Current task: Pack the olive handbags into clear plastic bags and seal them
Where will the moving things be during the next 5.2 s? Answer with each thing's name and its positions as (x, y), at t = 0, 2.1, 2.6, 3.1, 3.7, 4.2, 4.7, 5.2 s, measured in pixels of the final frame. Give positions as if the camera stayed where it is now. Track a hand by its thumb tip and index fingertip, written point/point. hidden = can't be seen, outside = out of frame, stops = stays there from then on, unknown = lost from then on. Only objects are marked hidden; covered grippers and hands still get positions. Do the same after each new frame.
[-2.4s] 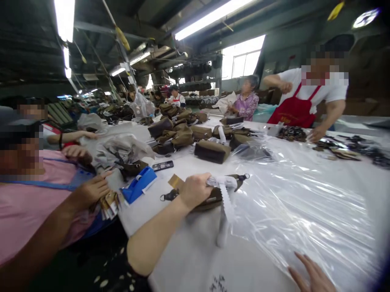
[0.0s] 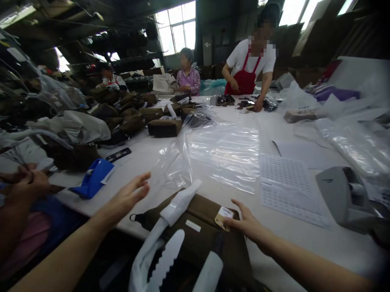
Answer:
olive handbag with white-wrapped handles: (198, 237) hidden hidden (216, 197) stops
clear plastic bag: (174, 165) (146, 166) (142, 163) (200, 157) (216, 154) (219, 151) (221, 149) (223, 147)
left hand: (155, 185)/(153, 179) (146, 179)/(145, 181) (140, 169)/(140, 172) (215, 182)/(213, 182) (203, 177)/(205, 168) (212, 166)/(214, 155) (205, 163)/(209, 164) (197, 158)/(195, 160)

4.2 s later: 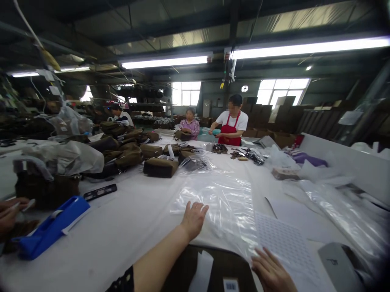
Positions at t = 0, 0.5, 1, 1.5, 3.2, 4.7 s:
clear plastic bag: (216, 207) (218, 205) (221, 204) (204, 216) (236, 223) (215, 235)
left hand: (208, 226)/(211, 213) (201, 222)/(205, 222) (193, 214)/(190, 217) (220, 230)/(226, 224) (198, 256)/(193, 260) (189, 275)/(190, 281)
right hand: (257, 269)/(254, 269) (253, 250)/(253, 255) (265, 232)/(268, 237) (256, 226)/(249, 221) (291, 277)/(290, 282) (257, 260)/(256, 253)

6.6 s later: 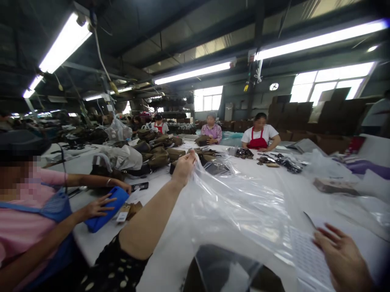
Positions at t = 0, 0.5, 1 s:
clear plastic bag: (229, 211) (236, 211) (236, 220)
left hand: (199, 153)/(197, 164) (234, 226)/(234, 223) (212, 226)/(213, 231)

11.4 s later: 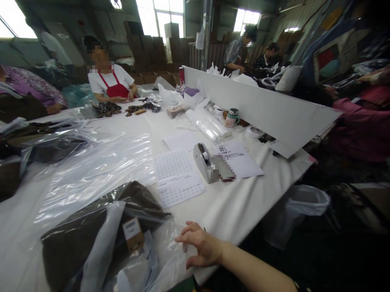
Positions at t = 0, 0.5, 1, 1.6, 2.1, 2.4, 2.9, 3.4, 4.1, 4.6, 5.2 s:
olive handbag with white-wrapped handles: (101, 234) (101, 234) (101, 234) (101, 248) (106, 237) (99, 224) stops
clear plastic bag: (110, 247) (110, 260) (126, 276) (127, 281) (124, 272) (127, 254) stops
right hand: (186, 270)/(176, 246) (201, 265)/(200, 268) outside outside outside (177, 249)/(175, 250) (193, 190)/(191, 190) (199, 186)/(197, 185) (187, 192)/(185, 192) (185, 192)/(182, 191) (182, 188)/(183, 189)

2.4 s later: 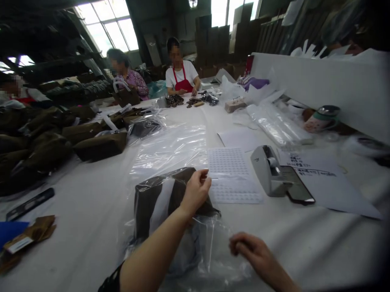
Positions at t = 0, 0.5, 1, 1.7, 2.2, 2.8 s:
left hand: (207, 180)/(206, 173) (232, 187)/(228, 178) (248, 189)/(247, 185) (233, 189)/(233, 186) (236, 191)/(241, 188) (231, 185)/(234, 173)
right hand: (233, 249)/(227, 248) (251, 195)/(247, 193) (258, 193)/(255, 191) (243, 195)/(240, 194) (240, 193)/(236, 191) (242, 189)/(242, 190)

